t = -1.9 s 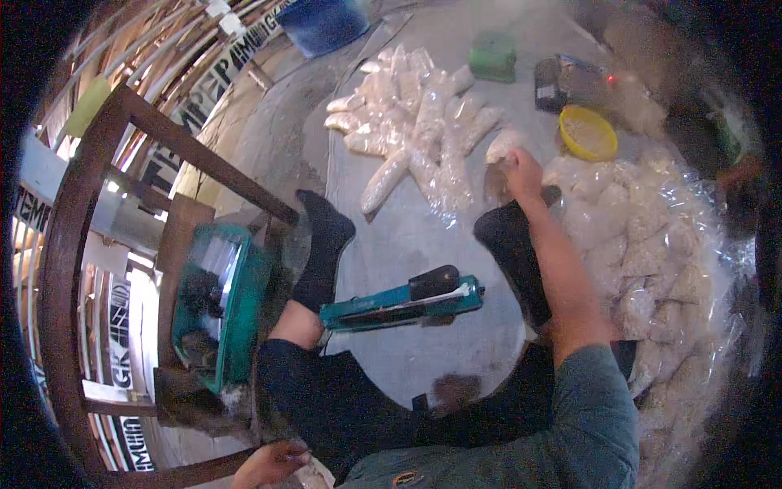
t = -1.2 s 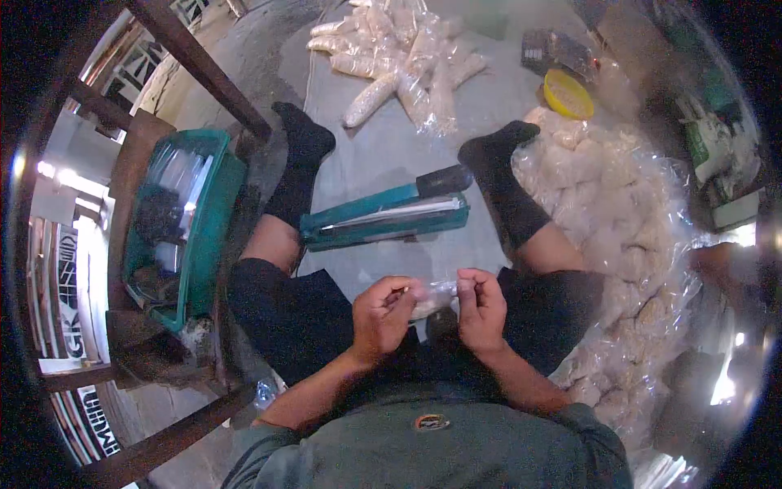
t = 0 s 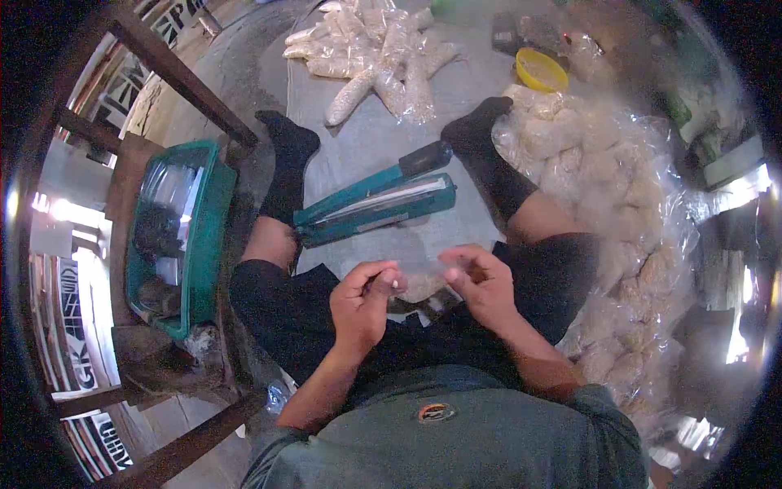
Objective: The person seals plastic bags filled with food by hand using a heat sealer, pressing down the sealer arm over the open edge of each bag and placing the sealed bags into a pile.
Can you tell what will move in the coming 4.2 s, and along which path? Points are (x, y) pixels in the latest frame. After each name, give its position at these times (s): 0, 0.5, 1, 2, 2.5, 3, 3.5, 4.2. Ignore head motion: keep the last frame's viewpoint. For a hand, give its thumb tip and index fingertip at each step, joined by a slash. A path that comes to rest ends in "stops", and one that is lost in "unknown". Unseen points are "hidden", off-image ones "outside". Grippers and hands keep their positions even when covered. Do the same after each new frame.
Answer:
clear plastic bag of soybeans: (419, 285) (424, 271) (408, 253) (405, 248) (403, 236) (398, 234) (405, 251) (419, 264)
left hand: (392, 274)/(393, 265) (396, 249)/(414, 249) (382, 216)/(396, 219) (376, 213)/(392, 218) (387, 215)/(398, 226) (387, 211)/(399, 220) (392, 221)/(399, 219) (414, 242)/(423, 245)
right hand: (455, 263)/(454, 257) (447, 225)/(443, 229) (410, 189)/(415, 202) (423, 167)/(424, 161) (417, 170)/(424, 166) (421, 170)/(425, 168) (412, 165)/(417, 154) (465, 148)/(465, 160)

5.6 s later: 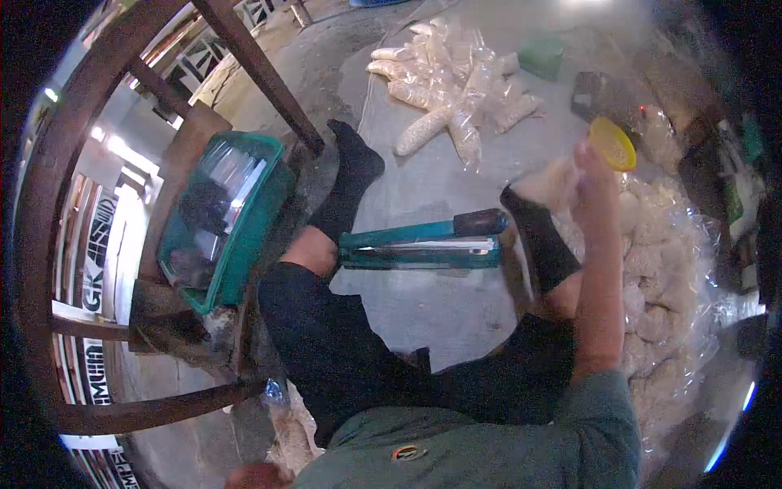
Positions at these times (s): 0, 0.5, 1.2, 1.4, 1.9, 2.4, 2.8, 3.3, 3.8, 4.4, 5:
teal heat sealer: (422, 243) (422, 243) (422, 243) (422, 243) (422, 243) (422, 243) (422, 243) (422, 243) (422, 243) (422, 243) (413, 230)
clear plastic bag of soybeans: (545, 186) (460, 337) (433, 355) (434, 357) (439, 346) (441, 344) (442, 352) (439, 334) (440, 303) (431, 305) (433, 306)
left hand: (279, 461)/(272, 458) (445, 344)/(450, 329) (415, 354)/(411, 350) (415, 351)/(411, 349) (426, 325)/(424, 322) (426, 328)/(424, 322) (424, 341)/(421, 336) (425, 298)/(425, 292) (420, 263)/(434, 267) (410, 259)/(419, 264) (413, 257)/(421, 262)
right hand: (576, 149)/(576, 150) (484, 318)/(492, 309) (454, 353)/(454, 344) (469, 351)/(466, 346) (477, 326)/(468, 325) (479, 331)/(478, 332) (475, 344)/(473, 338) (483, 302)/(479, 299) (472, 253)/(470, 265) (453, 243)/(455, 255) (489, 209)/(496, 201)

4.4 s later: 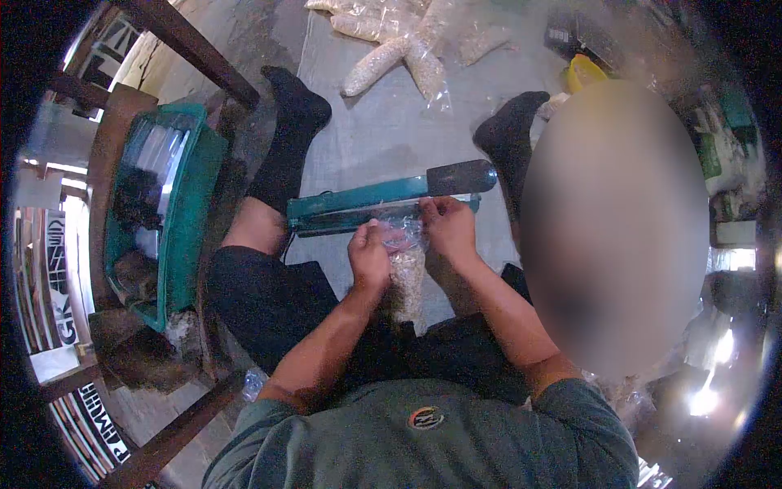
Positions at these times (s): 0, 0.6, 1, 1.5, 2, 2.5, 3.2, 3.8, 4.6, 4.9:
clear plastic bag of soybeans: (404, 271) (407, 271) (406, 270) (405, 262) (402, 251) (405, 271) (409, 296) (341, 317) (377, 323) (356, 331)
left hand: (374, 222)/(385, 225) (377, 218)/(386, 222) (375, 218)/(385, 221) (380, 232)/(392, 234) (382, 230)/(394, 231) (387, 224)/(394, 224) (396, 275)/(397, 255) (343, 332)/(344, 299) (348, 302)/(344, 282) (321, 323)/(309, 308)
right hand: (424, 199)/(427, 210) (482, 167)/(490, 155) (446, 192)/(449, 175) (433, 190)/(439, 175) (433, 190)/(438, 176) (435, 193)/(442, 172) (403, 326)/(410, 277) (388, 359)/(374, 327) (433, 357)/(429, 345) (407, 351)/(404, 339)

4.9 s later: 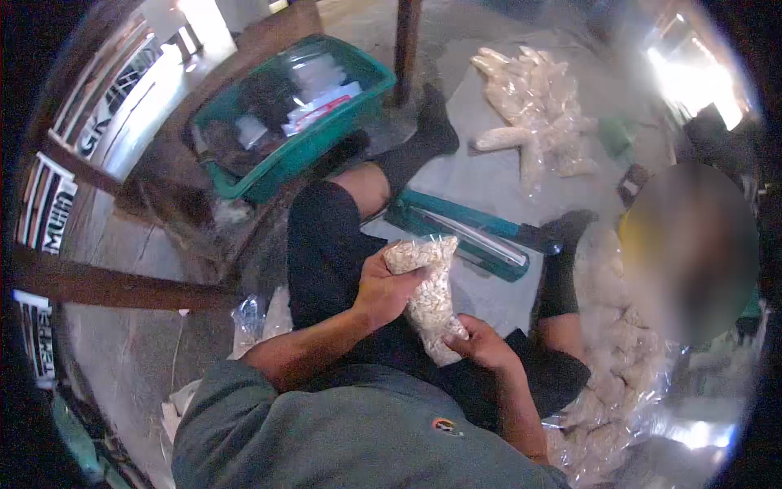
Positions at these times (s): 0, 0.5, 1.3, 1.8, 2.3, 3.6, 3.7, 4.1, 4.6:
clear plastic bag of soybeans: (430, 297) (330, 304) (477, 302) (468, 282) (467, 282) (473, 268) (472, 273) (463, 284) (464, 283)
left hand: (430, 268)/(428, 253) (328, 326)/(314, 302) (476, 272)/(483, 271) (473, 258)/(476, 258) (473, 253)/(478, 255) (475, 250)/(471, 254) (475, 255)/(469, 261) (469, 259)/(462, 262) (474, 252)/(477, 251)
right hand: (445, 339)/(443, 331) (388, 327)/(378, 300) (513, 279)/(510, 281) (507, 249)/(510, 246) (586, 236)/(588, 232) (518, 231)/(518, 230) (519, 231)/(520, 230) (519, 232)/(520, 237) (524, 228)/(527, 238)

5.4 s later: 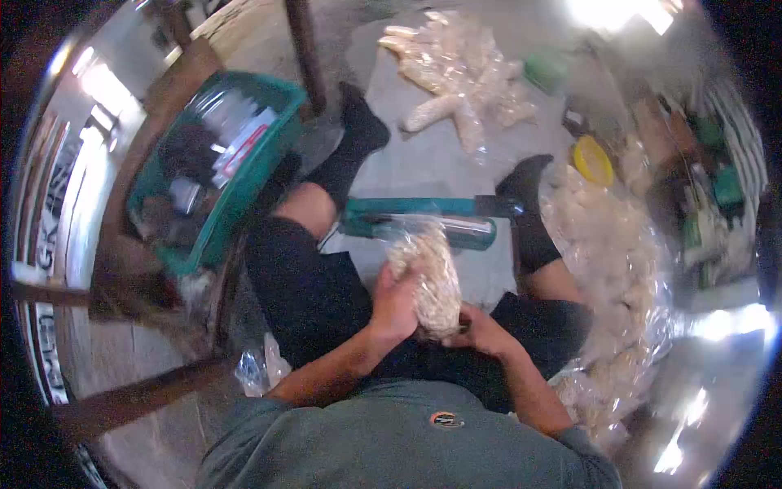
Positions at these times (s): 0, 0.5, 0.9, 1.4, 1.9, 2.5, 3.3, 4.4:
teal heat sealer: (425, 220) (425, 220) (425, 220) (439, 206) (426, 223) (425, 217) (439, 147) (440, 146)
clear plastic bag of soybeans: (429, 279) (411, 305) (228, 382) hidden hidden hidden hidden hidden
left hand: (414, 260)/(421, 251) (384, 272)/(391, 264) (257, 401)/(228, 369) (237, 488)/(206, 483) (368, 274)/(365, 260) (353, 224)/(354, 190) (378, 154)/(375, 125) (297, 342)/(291, 344)
right hand: (443, 338)/(438, 313) (463, 348)/(465, 341) (466, 250)/(482, 220) (483, 249)/(497, 216) (485, 250)/(496, 215) (481, 237)/(480, 210) (490, 171)/(499, 146) (473, 199)/(481, 172)

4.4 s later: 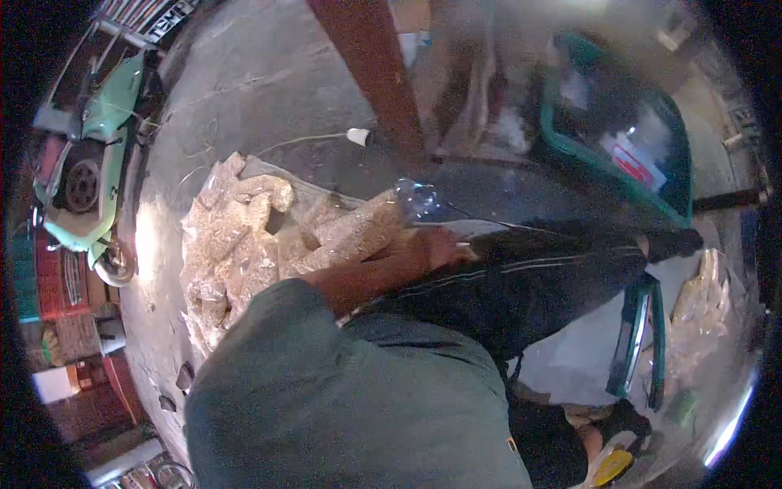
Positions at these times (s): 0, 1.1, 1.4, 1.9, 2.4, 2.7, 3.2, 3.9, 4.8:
clear plastic bag of soybeans: hidden hidden hidden hidden (673, 381) (669, 434) (626, 401) (631, 405) (617, 365)
left hand: (465, 251)/(454, 240) (561, 275)/(555, 261) (557, 273)/(553, 259) (598, 231)/(596, 211) (651, 314)/(659, 307) (637, 360)/(641, 352) (643, 390)/(642, 386) (650, 385)/(645, 384) (638, 343)/(633, 349)
right hand: (615, 395)/(632, 394) (688, 423)/(690, 421) (604, 449)/(607, 444) outside (667, 390)/(670, 389) (670, 452)/(670, 462) (631, 416)/(626, 411) (634, 422)/(630, 417) (640, 377)/(630, 373)

